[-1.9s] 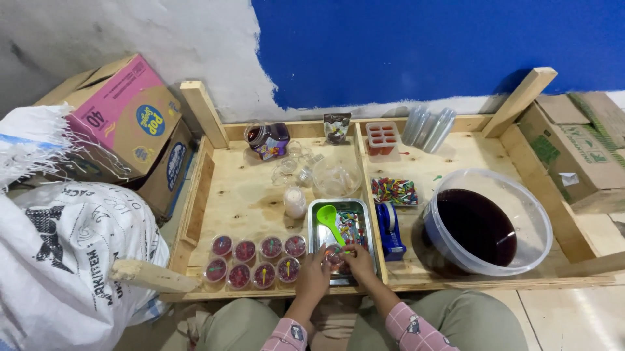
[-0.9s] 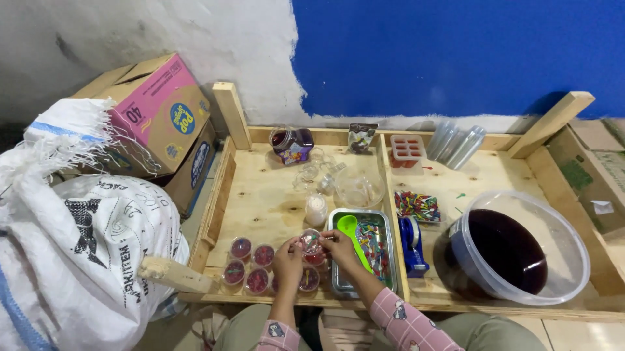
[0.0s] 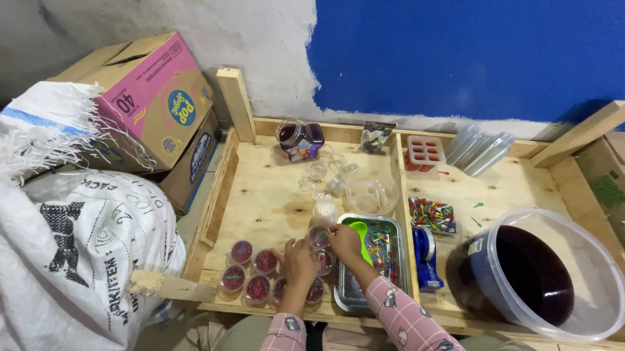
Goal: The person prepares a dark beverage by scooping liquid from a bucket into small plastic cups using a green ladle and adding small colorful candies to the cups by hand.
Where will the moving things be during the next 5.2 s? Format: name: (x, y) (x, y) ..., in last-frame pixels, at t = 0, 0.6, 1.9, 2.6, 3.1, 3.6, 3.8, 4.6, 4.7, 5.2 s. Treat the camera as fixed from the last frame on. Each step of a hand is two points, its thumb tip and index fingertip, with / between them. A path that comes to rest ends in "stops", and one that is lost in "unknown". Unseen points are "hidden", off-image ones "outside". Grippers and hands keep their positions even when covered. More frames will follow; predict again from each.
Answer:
small clear plastic cup: hidden hidden (328, 207) (354, 272) (362, 293) (359, 291) stops
left hand: (315, 253)/(310, 237) (319, 257)/(311, 240) (338, 241)/(320, 214) (359, 284)/(341, 263) (370, 293)/(340, 265) (370, 294)/(342, 267) stops
right hand: (332, 236)/(331, 233) (332, 232)/(330, 228) (333, 226)/(338, 199) (372, 293)/(371, 272) (381, 304)/(373, 289) (378, 304)/(367, 289) (374, 304)/(368, 290) (375, 297)/(375, 286) (377, 297)/(377, 286) (382, 292)/(385, 272)

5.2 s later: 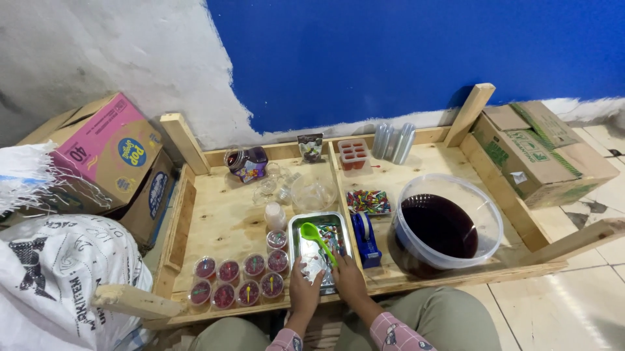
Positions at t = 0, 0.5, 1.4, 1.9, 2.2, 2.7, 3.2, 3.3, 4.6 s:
small clear plastic cup: (312, 270) (309, 267) (356, 236) (378, 237) (379, 237) (380, 242) (378, 243) (378, 244) (370, 241)
green plastic ladle: (318, 241) (319, 239) (440, 208) (440, 206) (435, 202) (438, 232) (424, 227) (426, 224) (437, 231)
left hand: (323, 273)/(300, 257) (322, 270)/(298, 255) (369, 247)/(346, 224) (391, 250)/(372, 222) (391, 251)/(373, 223) (392, 256)/(374, 227) (391, 257)/(371, 229) (390, 256)/(371, 230) (382, 255)/(364, 226)
right hand: (336, 269)/(335, 251) (337, 260)/(337, 251) (473, 230)/(475, 224) (444, 231)/(444, 222) (438, 225)/(431, 215) (432, 235)/(432, 233) (431, 228)/(427, 226) (432, 226)/(430, 222) (431, 236)/(435, 230)

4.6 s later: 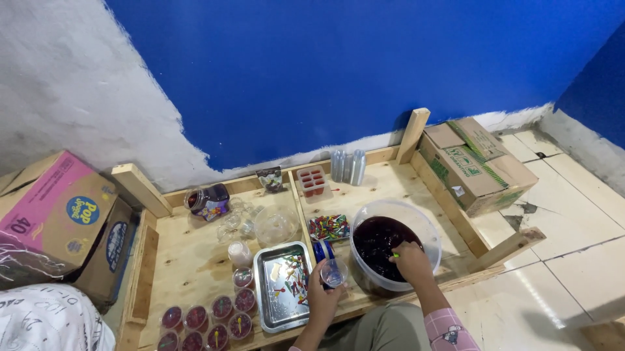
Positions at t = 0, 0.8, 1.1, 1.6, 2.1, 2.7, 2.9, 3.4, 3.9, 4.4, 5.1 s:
small clear plastic cup: (333, 275) (332, 273) (332, 275) (329, 274) (328, 275) (326, 277) (326, 279) (327, 278) (325, 276) (307, 275) (288, 284)
green plastic ladle: (395, 255) (392, 247) (399, 257) (389, 241) (405, 249) (390, 240) (397, 245) (391, 258) (403, 244) (420, 242) (348, 250)
left hand: (345, 287)/(326, 260) (343, 287)/(324, 260) (343, 288)/(324, 260) (342, 288)/(322, 261) (339, 289)/(319, 262) (338, 290)/(317, 264) (338, 292)/(317, 266) (338, 292)/(318, 264) (336, 290)/(317, 263) (321, 289)/(301, 260) (304, 297)/(281, 271)
right hand: (391, 260)/(395, 252) (394, 254)/(392, 248) (393, 258)/(399, 257) (400, 245)/(398, 239) (401, 250)/(402, 250) (405, 245)/(404, 240) (397, 254)/(398, 247) (399, 252)/(397, 253) (425, 234)/(423, 237) (469, 236)/(457, 240) (397, 233)/(385, 241)

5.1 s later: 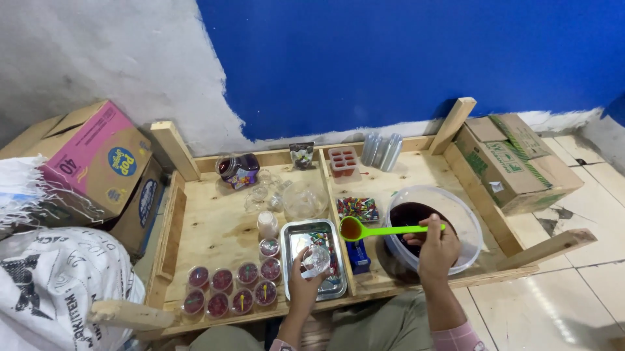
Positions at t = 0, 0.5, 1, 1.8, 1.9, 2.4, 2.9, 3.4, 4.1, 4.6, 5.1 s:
small clear plastic cup: (314, 260) (301, 271) (302, 266) (308, 258) (308, 258) (309, 257) (317, 260) (315, 264) (312, 270) stops
green plastic ladle: (383, 231) (337, 253) (334, 252) (334, 250) (333, 250) (358, 252) (438, 237) (434, 246) (421, 237) (349, 257) (336, 259)
left hand: (330, 275)/(308, 247) (314, 282)/(293, 257) (316, 278)/(294, 250) (320, 269)/(301, 241) (320, 268)/(301, 241) (325, 265)/(303, 241) (330, 271)/(311, 245) (327, 275)/(309, 249) (326, 282)/(306, 254) stops
right hand: (437, 218)/(423, 225) (380, 239)/(370, 244) (373, 250)/(366, 251) (362, 280)/(362, 274) (358, 287)/(358, 280) (407, 264)/(396, 260) (457, 250)/(455, 246) (472, 251)/(464, 251) (471, 244)/(458, 244) (390, 261)/(381, 260) (363, 286)/(359, 280)

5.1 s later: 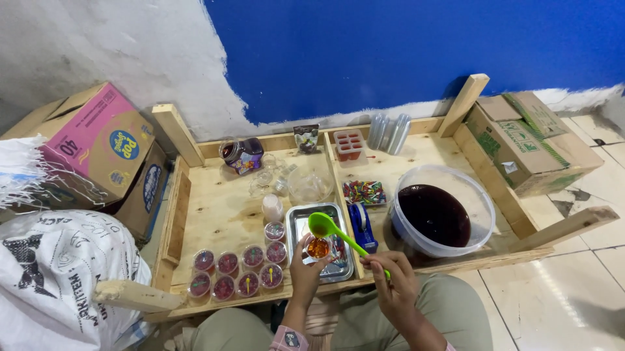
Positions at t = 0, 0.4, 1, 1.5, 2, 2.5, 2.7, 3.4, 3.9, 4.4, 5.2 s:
small clear plastic cup: (317, 248) (319, 247) (341, 251) (348, 254) (323, 253) (322, 251) (321, 251) (314, 251) stops
green plastic ladle: (344, 237) (348, 242) (442, 210) (441, 228) (460, 224) (421, 221) (388, 233) (345, 244) (350, 239) (340, 247) (354, 239)
left hand: (330, 261)/(312, 234) (331, 260)/(312, 233) (354, 263)/(335, 235) (360, 268)/(342, 240) (335, 265)/(317, 238) (336, 262)/(313, 237) (337, 261)/(314, 236) (329, 261)/(307, 234) (329, 261)/(306, 235) stops
right hand: (371, 264)/(367, 258) (377, 257)/(372, 252) (468, 229)/(460, 226) (457, 231)/(453, 228) (507, 228)/(495, 227) (478, 218)/(460, 219) (442, 224)/(426, 227) (385, 247)/(376, 245) (387, 256)/(378, 252) (365, 283)/(363, 274) (400, 250)/(386, 245)

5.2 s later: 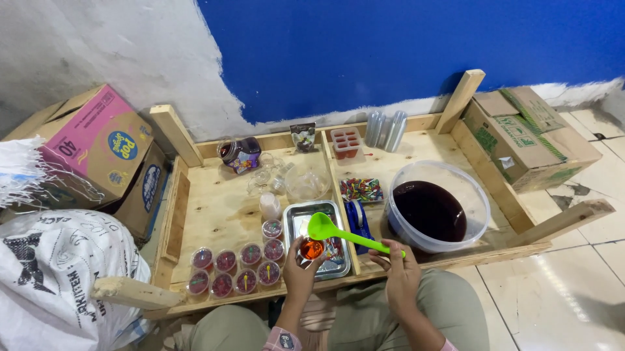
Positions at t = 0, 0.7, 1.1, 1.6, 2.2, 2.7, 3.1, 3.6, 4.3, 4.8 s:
green plastic ladle: (349, 236) (334, 232) (314, 226) (311, 219) stops
left hand: (324, 259)/(301, 237) (317, 260)/(299, 238) (314, 262)/(301, 241) (318, 264)/(304, 243) (314, 264)/(302, 244) (311, 263)/(299, 232) (308, 264)/(299, 231) (304, 244)/(301, 221) (301, 202)/(301, 196) (307, 205)/(301, 196)
right hand: (396, 246)/(383, 242) (368, 240)/(362, 240) (339, 239)/(337, 236) (333, 246)/(333, 239) (321, 252)/(317, 245) (322, 254)/(315, 241) (323, 255)/(315, 239) (324, 229)/(320, 218) (304, 192)/(306, 181) (306, 186)/(308, 186)

